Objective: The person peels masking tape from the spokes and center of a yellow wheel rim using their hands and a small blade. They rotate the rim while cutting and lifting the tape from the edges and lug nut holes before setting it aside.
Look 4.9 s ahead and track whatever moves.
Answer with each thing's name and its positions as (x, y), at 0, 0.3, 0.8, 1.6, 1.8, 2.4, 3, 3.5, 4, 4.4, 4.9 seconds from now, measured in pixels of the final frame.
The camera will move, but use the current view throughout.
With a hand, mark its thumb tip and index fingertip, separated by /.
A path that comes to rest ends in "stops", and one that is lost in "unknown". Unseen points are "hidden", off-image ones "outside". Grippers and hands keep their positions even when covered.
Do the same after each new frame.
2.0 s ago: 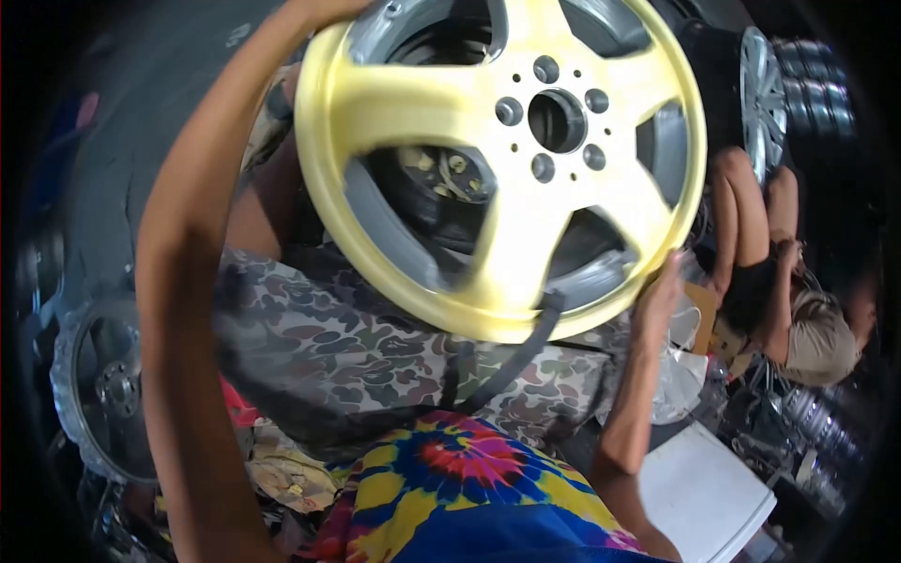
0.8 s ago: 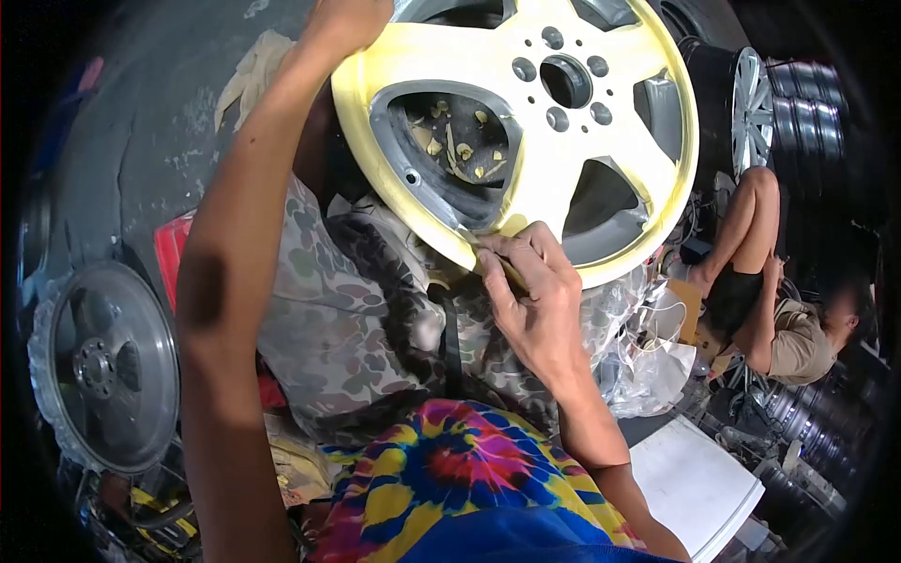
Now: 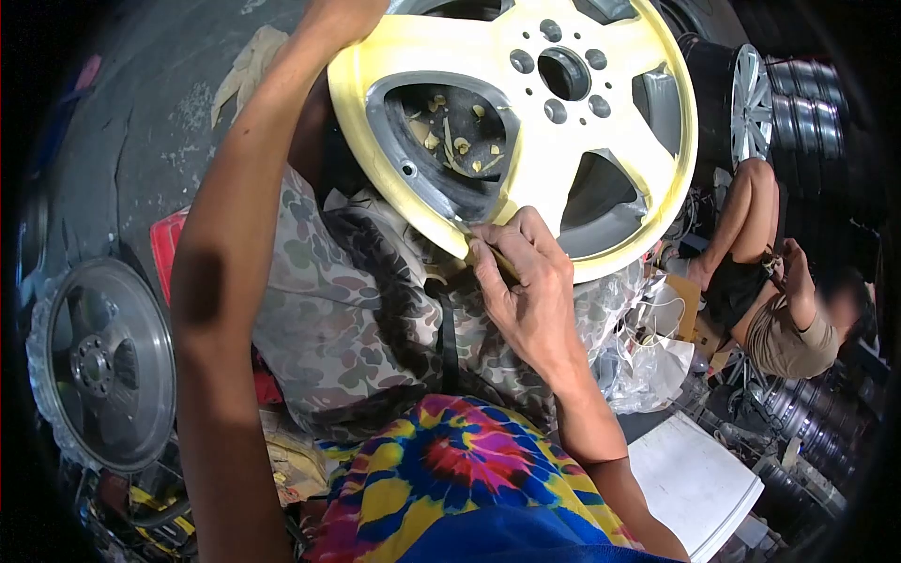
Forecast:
small cutter blade: (493, 253) (479, 238) (504, 257) (537, 247) (518, 250) (482, 220) (501, 242) (518, 222) (489, 220) (497, 223) (552, 114)
left hand: outside outside outside outside outside outside outside outside outside (473, 18)/(451, 28) (497, 95)/(492, 83)
right hand: (480, 250)/(481, 234) (483, 249)/(477, 227) (493, 253)/(491, 234) (518, 237)/(512, 219) (504, 242)/(507, 230) (482, 219)/(486, 211) (486, 234)/(491, 228) (494, 218)/(495, 206) (484, 221)/(486, 206) (494, 220)/(496, 202) (555, 116)/(553, 106)

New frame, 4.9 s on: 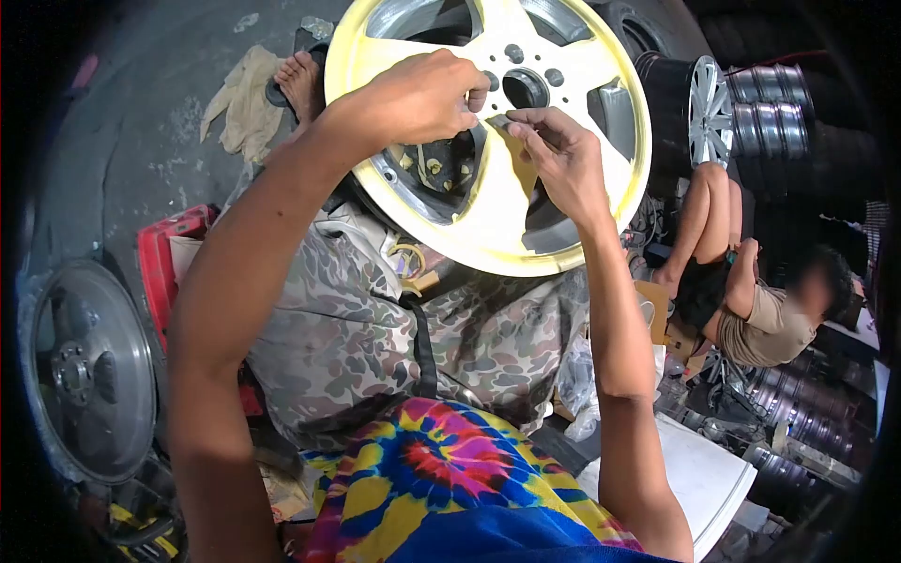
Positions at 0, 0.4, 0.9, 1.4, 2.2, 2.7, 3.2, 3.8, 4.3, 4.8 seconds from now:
small cutter blade: (515, 127) (508, 131) (515, 143) (503, 153) (519, 164) (524, 142) (526, 145) (562, 142) (511, 154) (522, 130)
strip of yellow masking tape: (486, 124) (484, 127) (481, 158) (479, 167) (482, 161) (478, 156) (486, 164) (501, 133) (479, 138) (488, 138)
left hand: (468, 110)/(463, 101) (471, 116)/(469, 106) (473, 163)/(453, 162) (479, 171)/(464, 176) (482, 154)/(477, 137) (464, 156)/(465, 135) (476, 161)/(465, 146) (476, 119)/(458, 120) (462, 130)/(445, 130) (488, 139)/(467, 139)
right hand: (517, 128)/(516, 120) (507, 134)/(504, 122) (518, 146)/(512, 133) (512, 162)/(506, 145) (525, 173)/(526, 156) (530, 150)/(530, 137) (532, 156)/(531, 142) (558, 152)/(554, 159) (520, 164)/(522, 163) (537, 139)/(540, 144)

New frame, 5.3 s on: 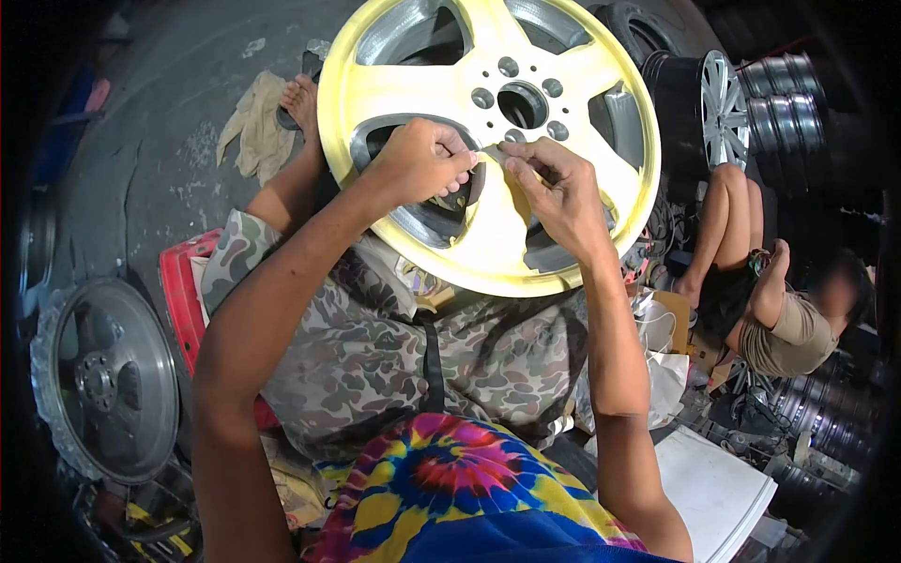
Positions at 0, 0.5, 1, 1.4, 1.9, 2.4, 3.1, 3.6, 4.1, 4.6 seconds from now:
small cutter blade: (501, 156) (504, 166) (502, 191) (483, 197) (483, 223) (477, 242) (464, 264) (457, 256) (454, 244) (468, 256)
strip of yellow masking tape: (480, 159) (478, 187) (472, 208) (471, 211) (467, 211) (462, 214) (464, 206) (464, 205) (471, 204) (474, 206)
left hand: (477, 158)/(464, 169) (464, 184)/(448, 185) (469, 215)/(455, 216) (468, 218)/(451, 214) (458, 215)/(443, 211) (454, 211)/(439, 204) (464, 207)/(453, 211) (462, 207)/(450, 210) (461, 206)/(450, 200) (460, 204)/(452, 199)
right hand: (515, 162)/(508, 150) (514, 173)/(515, 159) (511, 203)/(510, 185) (491, 204)/(490, 188) (484, 232)/(487, 213) (471, 246)/(475, 232) (468, 277)/(476, 270) (466, 272)/(472, 264) (462, 263)/(467, 254) (466, 260)/(476, 256)

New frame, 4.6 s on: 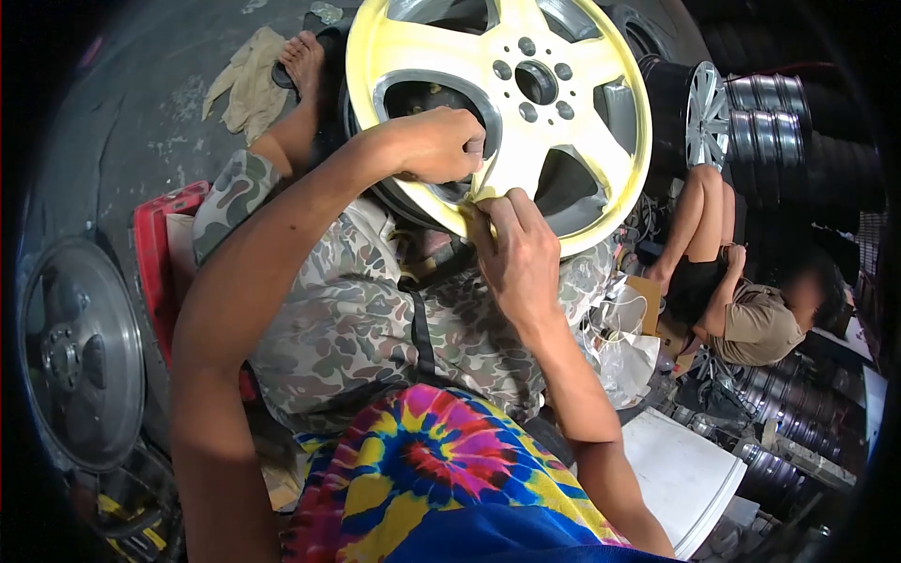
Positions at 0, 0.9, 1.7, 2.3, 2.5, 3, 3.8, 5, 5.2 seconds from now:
small cutter blade: (481, 214) (513, 189) (509, 202) (510, 212) (503, 270) (485, 384) hidden (507, 380) (537, 362)
strip of yellow masking tape: (484, 169) (482, 165) (466, 91) (417, 18) hidden hidden hidden hidden hidden
left hand: (473, 166)/(462, 161) (470, 163)/(461, 160) (482, 103)/(462, 91) (456, 32)/(429, 29) (424, 12)/(420, 12) (210, 116)/(227, 100) (296, 271)/(307, 272) (192, 280)/(206, 284) (87, 215)/(107, 215)
right hand: (479, 219)/(490, 214) (504, 197)/(508, 191) (508, 202)/(515, 194) (502, 215)/(506, 204) (462, 300)/(469, 290) (477, 388)/(485, 380) (441, 404)/(452, 397) (495, 384)/(507, 376) (529, 362)/(543, 359)

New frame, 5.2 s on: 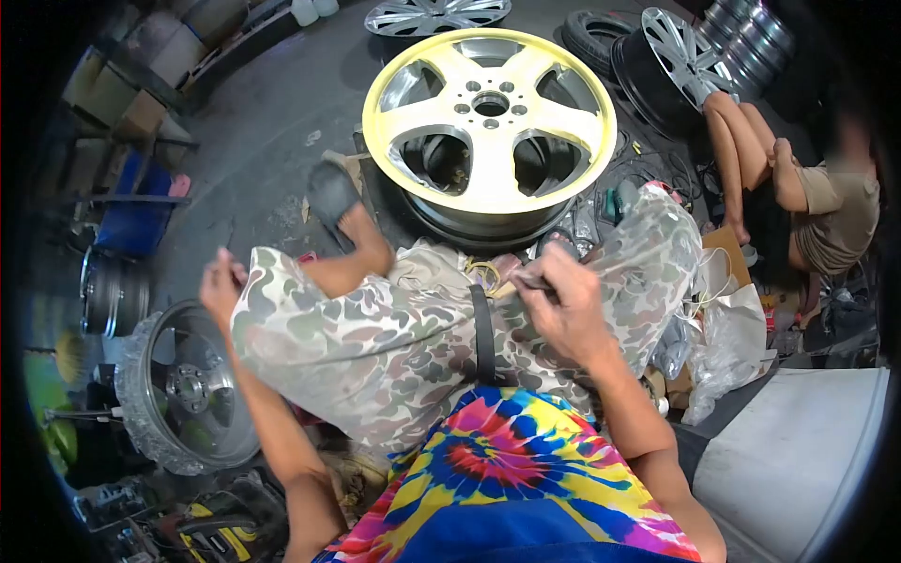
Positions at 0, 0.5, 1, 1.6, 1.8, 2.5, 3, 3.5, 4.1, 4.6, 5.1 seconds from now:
small cutter blade: (527, 280) (629, 132) hidden hidden hidden hidden (494, 170) (471, 167) (467, 185) (466, 199) (465, 198)
left hand: (221, 256)/(235, 261) (326, 82)/(330, 94) (375, 96)/(364, 123) (377, 117)/(372, 147) (370, 107)/(362, 138) (396, 141)/(391, 158) (398, 144)/(395, 157) (376, 93)/(365, 113) (383, 94)/(371, 95) stops
right hand: (519, 282)/(531, 276) (626, 116)/(626, 120) (618, 143)/(605, 168) (610, 87)/(615, 108) (607, 118)/(602, 148) (620, 106)/(625, 118) (491, 175)/(493, 166) (465, 177)/(464, 157) (467, 195)/(464, 175) (459, 202)/(457, 192) (459, 200)/(453, 190)

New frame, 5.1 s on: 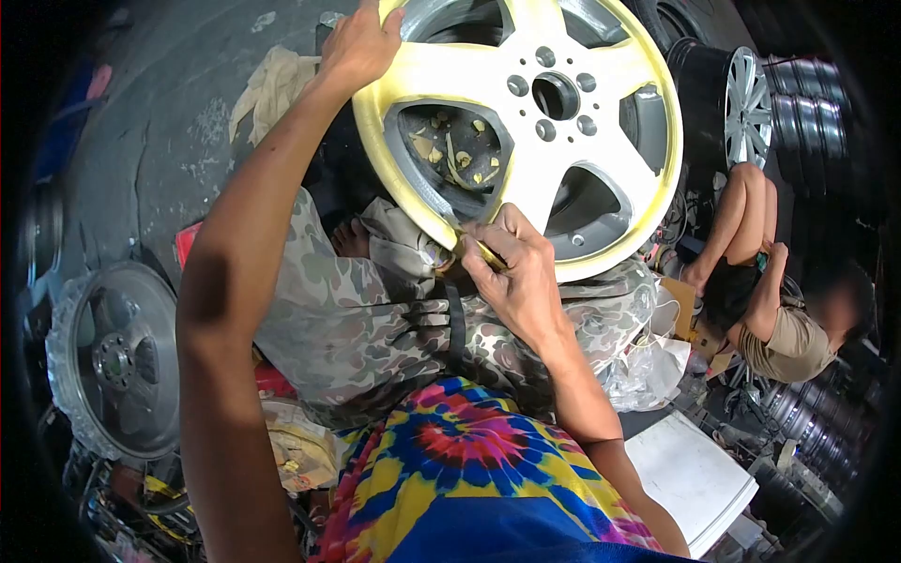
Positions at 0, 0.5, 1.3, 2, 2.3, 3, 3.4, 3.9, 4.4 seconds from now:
small cutter blade: (481, 249) (482, 237) (471, 243) (481, 243) (493, 215) (491, 245) (513, 238) (497, 251) (501, 214)
left hand: (389, 14)/(362, 4) (392, 13)/(364, 1) (389, 14)/(372, 10) (393, 17)/(375, 12) (396, 17)/(377, 11) stops
right hand: (472, 250)/(468, 230) (474, 242)/(476, 235) (481, 257)/(478, 239) (476, 240)/(482, 234) (488, 219)/(492, 211) (478, 239)/(480, 227) (502, 232)/(505, 221) (482, 241)/(483, 230) (494, 221)/(493, 206)

